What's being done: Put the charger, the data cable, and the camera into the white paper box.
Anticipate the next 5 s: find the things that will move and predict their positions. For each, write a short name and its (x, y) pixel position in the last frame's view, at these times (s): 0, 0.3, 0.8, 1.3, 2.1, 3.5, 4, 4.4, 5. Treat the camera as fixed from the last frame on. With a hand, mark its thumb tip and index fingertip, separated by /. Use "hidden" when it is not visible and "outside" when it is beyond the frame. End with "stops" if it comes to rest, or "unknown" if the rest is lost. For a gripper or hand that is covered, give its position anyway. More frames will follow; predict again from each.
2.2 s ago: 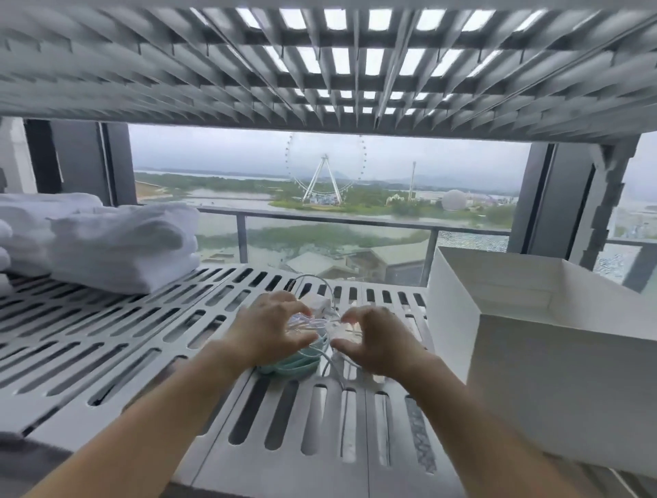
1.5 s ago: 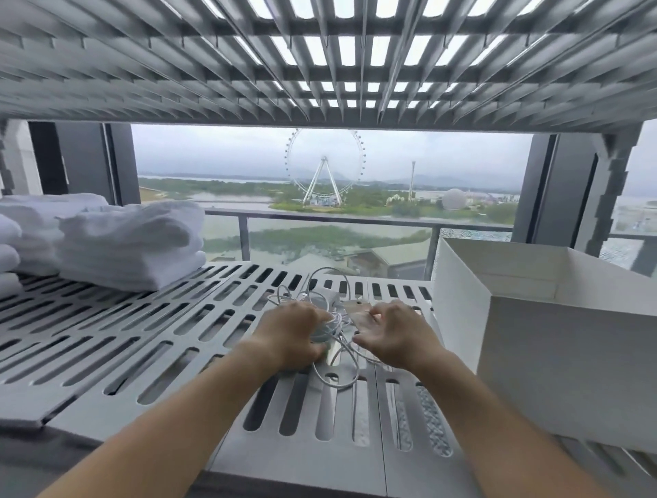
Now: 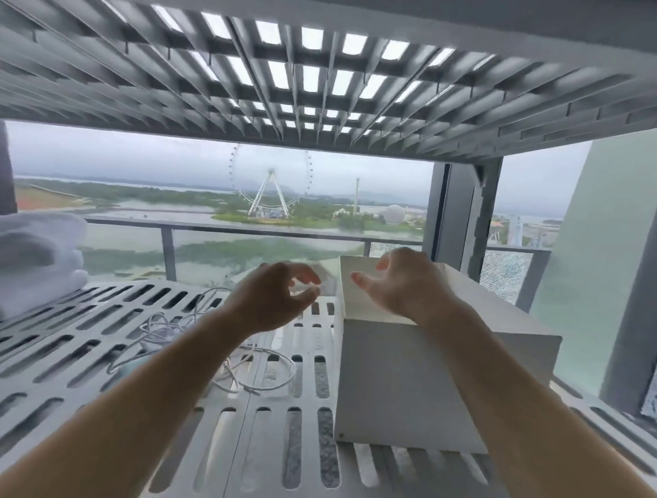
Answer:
mint green camera: (147, 361) (147, 361) (147, 361) (147, 361) (147, 361) (150, 373) (150, 363) (160, 333) (229, 211)
white data cable bundle: (210, 347) (210, 347) (210, 347) (207, 339) (239, 377) (239, 354) (236, 348) (222, 324) (288, 199)
left hand: (319, 288)/(322, 283) (211, 303)/(217, 293) (179, 327)/(185, 313) (168, 348)/(184, 345) (180, 370)/(203, 338) (152, 384)/(175, 326) (157, 374)/(175, 307) (167, 354)/(180, 288) (254, 237)/(230, 150)
right hand: (349, 268)/(378, 268) (239, 266)/(266, 266) (179, 332)/(211, 304) (208, 340)/(214, 309) (233, 367)/(250, 345) (203, 387)/(240, 332) (213, 377)/(230, 347) (234, 344)/(229, 332) (313, 236)/(299, 209)

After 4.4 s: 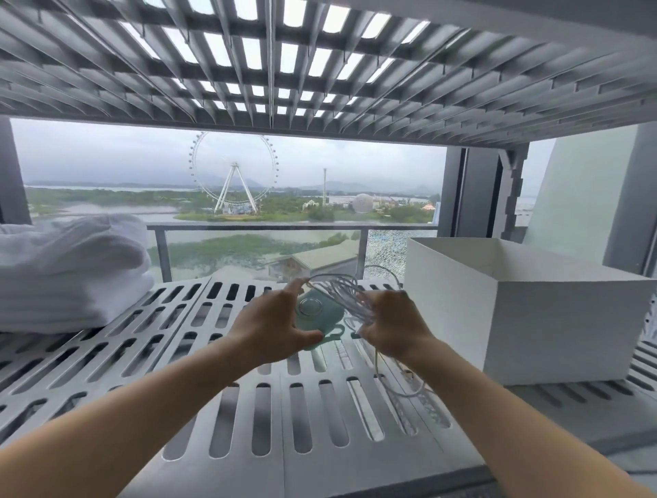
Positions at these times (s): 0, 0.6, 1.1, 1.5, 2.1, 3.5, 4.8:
mint green camera: (318, 313) (404, 198) (504, 168) (474, 236) (474, 219) (548, 285) (548, 285)
white data cable bundle: (357, 303) (454, 183) (556, 158) (518, 236) (502, 276) (502, 276) (517, 273)
left hand: (323, 332)/(314, 274) (416, 219)/(390, 143) (513, 188)/(496, 121) (484, 249)/(465, 196) (486, 226)/(460, 190) (542, 260)/(517, 265) (497, 291)/(521, 291)
right hand: (371, 319)/(359, 309) (461, 215)/(445, 193) (554, 193)/(549, 182) (514, 263)/(512, 254) (507, 244)/(511, 237) (546, 252)/(535, 251) (541, 268)/(532, 267)

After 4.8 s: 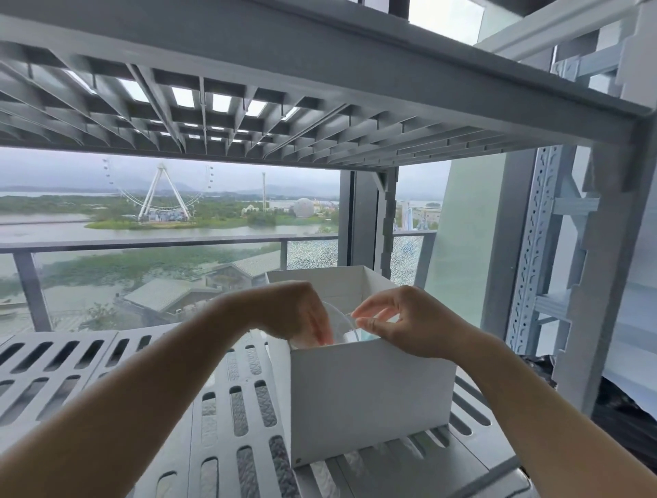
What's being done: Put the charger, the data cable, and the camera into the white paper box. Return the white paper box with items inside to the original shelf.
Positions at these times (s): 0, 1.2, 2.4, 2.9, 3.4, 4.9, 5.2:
left hand: (316, 346)/(337, 346) (369, 398)/(356, 354) unknown
right hand: (355, 320)/(351, 317) (368, 405)/(387, 362) unknown

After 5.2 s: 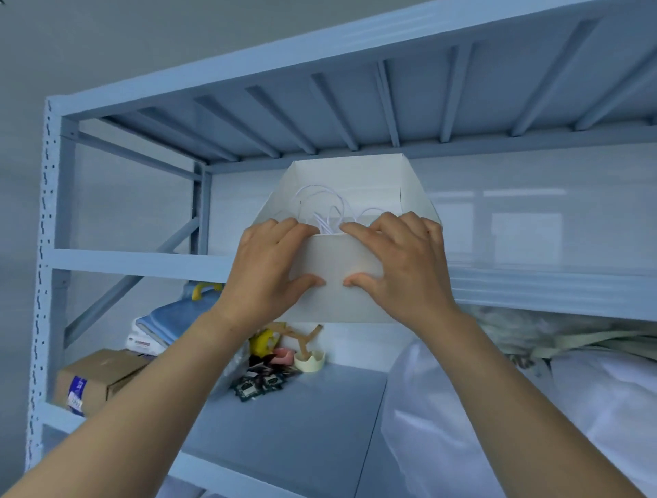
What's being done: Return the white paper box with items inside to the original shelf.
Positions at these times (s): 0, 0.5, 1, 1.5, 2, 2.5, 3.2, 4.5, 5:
white paper box: (344, 244) (385, 228) (387, 216) (421, 215) (519, 214) outside outside outside outside
left hand: (322, 279)/(313, 236) (366, 229)/(360, 176) (372, 264)/(364, 211) (401, 259)/(405, 222) (497, 260)/(501, 232) (623, 266)/(626, 236) (628, 254)/(639, 218) outside outside
right hand: (343, 281)/(347, 225) (386, 225)/(397, 172) (368, 257)/(377, 205) (409, 261)/(417, 216) (513, 263)/(515, 224) (652, 259)/(634, 232) (623, 227)/(639, 175) outside outside

